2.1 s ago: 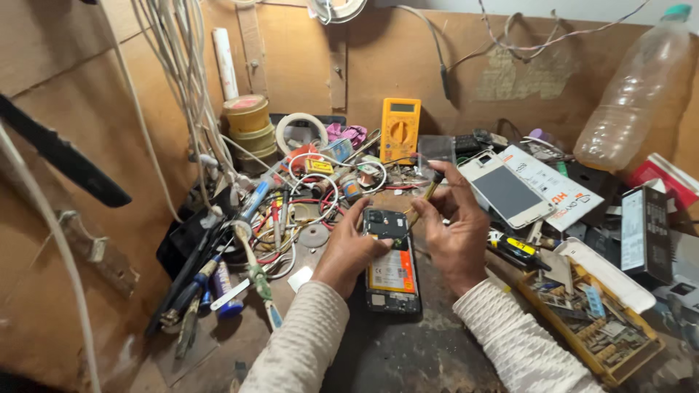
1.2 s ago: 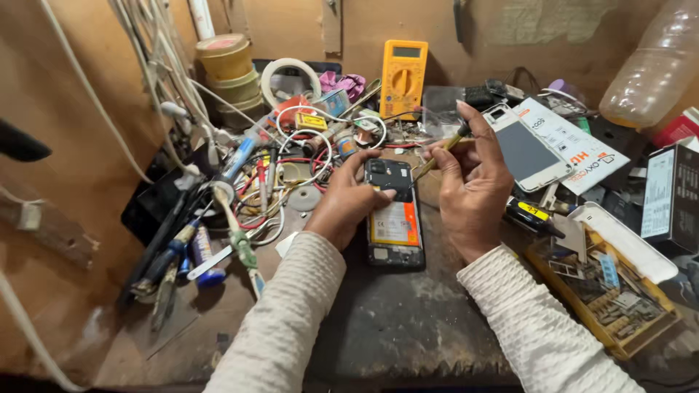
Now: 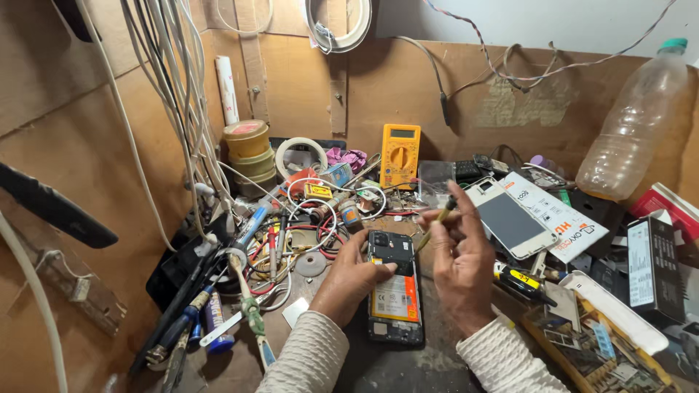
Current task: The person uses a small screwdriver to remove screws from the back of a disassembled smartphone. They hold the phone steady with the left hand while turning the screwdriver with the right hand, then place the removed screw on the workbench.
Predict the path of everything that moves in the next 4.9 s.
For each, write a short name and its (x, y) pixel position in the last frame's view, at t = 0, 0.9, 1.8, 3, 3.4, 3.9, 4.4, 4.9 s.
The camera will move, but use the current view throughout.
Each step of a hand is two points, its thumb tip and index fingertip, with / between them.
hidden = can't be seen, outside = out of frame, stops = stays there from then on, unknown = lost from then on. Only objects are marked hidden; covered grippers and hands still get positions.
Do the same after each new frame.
small yellow screwdriver with black cap: (439, 219) (441, 249) (428, 247) (442, 253) (445, 227) (436, 222) (422, 226) (419, 226)
right hand: (434, 227)/(451, 189) (417, 253)/(423, 248) (417, 253)/(425, 249) (426, 255)/(428, 254) (446, 229)/(441, 224) (432, 221)/(433, 210) (415, 230)/(437, 193) (411, 231)/(433, 189)

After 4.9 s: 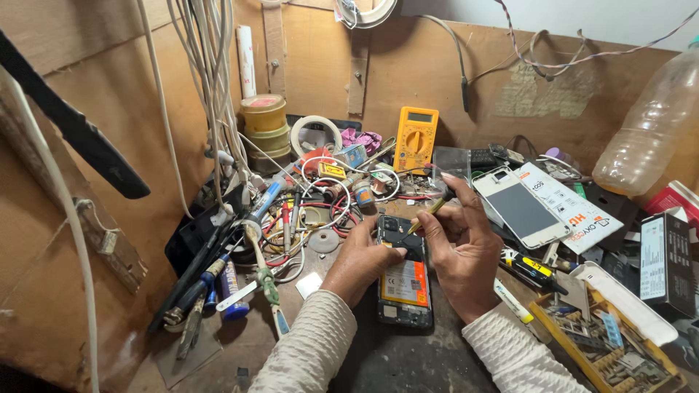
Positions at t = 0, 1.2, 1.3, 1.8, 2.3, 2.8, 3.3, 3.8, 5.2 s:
right hand: (422, 216)/(447, 175) (398, 228)/(429, 172) (394, 226)/(429, 173) (401, 226)/(431, 173) (405, 218)/(432, 171) (424, 203)/(443, 166) (427, 213)/(451, 169) (418, 204)/(440, 171) (426, 209)/(453, 162)

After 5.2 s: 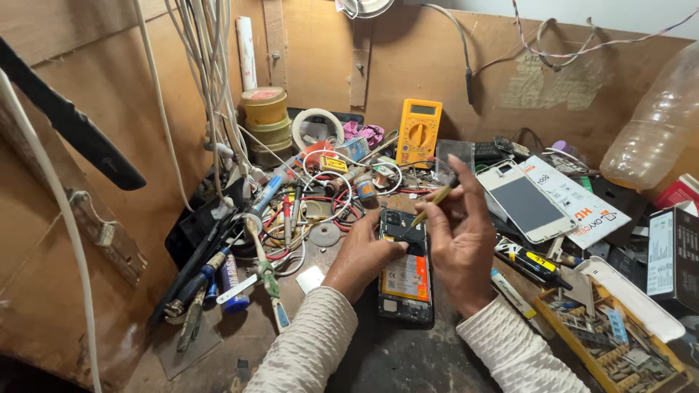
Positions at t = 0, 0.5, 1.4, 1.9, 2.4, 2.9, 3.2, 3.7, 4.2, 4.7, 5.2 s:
small yellow screwdriver with black cap: (433, 203) (433, 222) (419, 228) (445, 217) (449, 235) (457, 203) (445, 202) (418, 195) (418, 199) (415, 200) (409, 194)
right hand: (428, 203)/(456, 155) (414, 227)/(419, 222) (413, 236)/(417, 226) (438, 223)/(444, 223) (442, 244)/(444, 231) (452, 213)/(444, 203) (437, 206)/(441, 191) (414, 193)/(435, 157) (417, 196)/(436, 163) (412, 198)/(433, 164) (388, 208)/(420, 156)

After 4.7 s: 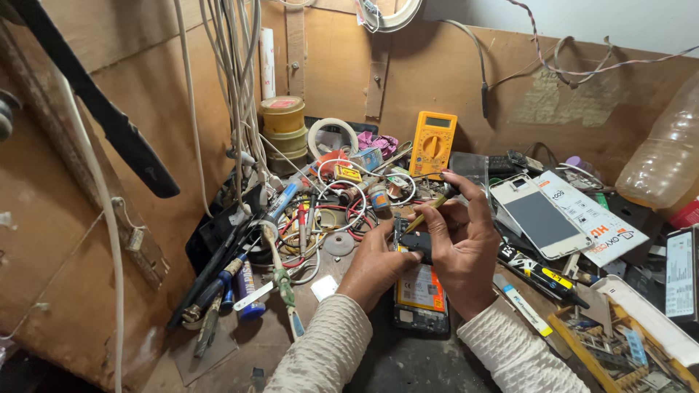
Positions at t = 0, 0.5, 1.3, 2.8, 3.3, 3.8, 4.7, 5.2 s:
small yellow screwdriver with black cap: (427, 211) (422, 205) (414, 202) (420, 212) (423, 205) (424, 210) (442, 197) (427, 229)
right hand: (424, 209)/(447, 175) (400, 218)/(434, 167) (394, 219)/(421, 169) (417, 200)/(434, 165) (426, 205)/(440, 169) (420, 200)/(435, 170) (444, 196)/(474, 155) (408, 237)/(412, 231)

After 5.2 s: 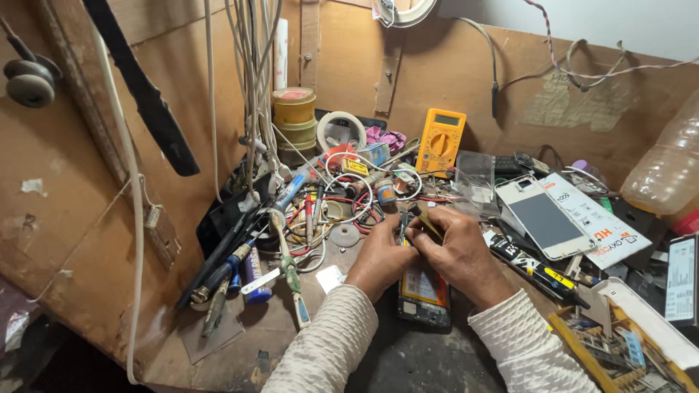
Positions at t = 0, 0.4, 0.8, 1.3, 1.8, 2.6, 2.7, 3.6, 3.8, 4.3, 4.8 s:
small yellow screwdriver with black cap: (430, 226) (421, 224) (416, 226) (433, 217) (462, 243) (477, 197) (470, 198) (437, 204) (435, 202) (434, 200) (443, 198)
right hand: (411, 233)/(415, 227) (412, 233)/(414, 224) (410, 233)/(408, 221) (424, 225)/(424, 219) (452, 251)/(456, 245) (470, 202)/(469, 191) (462, 197)/(464, 189) (434, 201)/(454, 170) (430, 201)/(455, 169) (431, 198)/(453, 163) (435, 196)/(463, 165)

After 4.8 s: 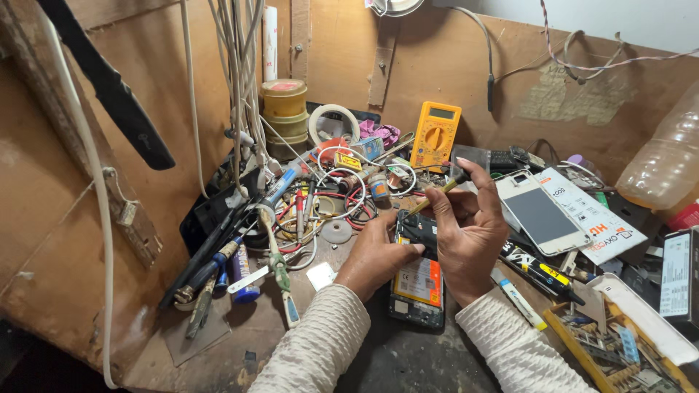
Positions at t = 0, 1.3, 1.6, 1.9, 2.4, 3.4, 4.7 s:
small yellow screwdriver with black cap: (438, 193) (426, 190) (425, 192) (427, 190) (425, 192) (420, 191) (421, 186)
right hand: (429, 191)/(459, 160) (408, 198)/(436, 154) (412, 200)/(436, 158) (410, 201)/(435, 158) (402, 204)/(433, 159) (417, 186)/(431, 154) (420, 187)/(436, 145)

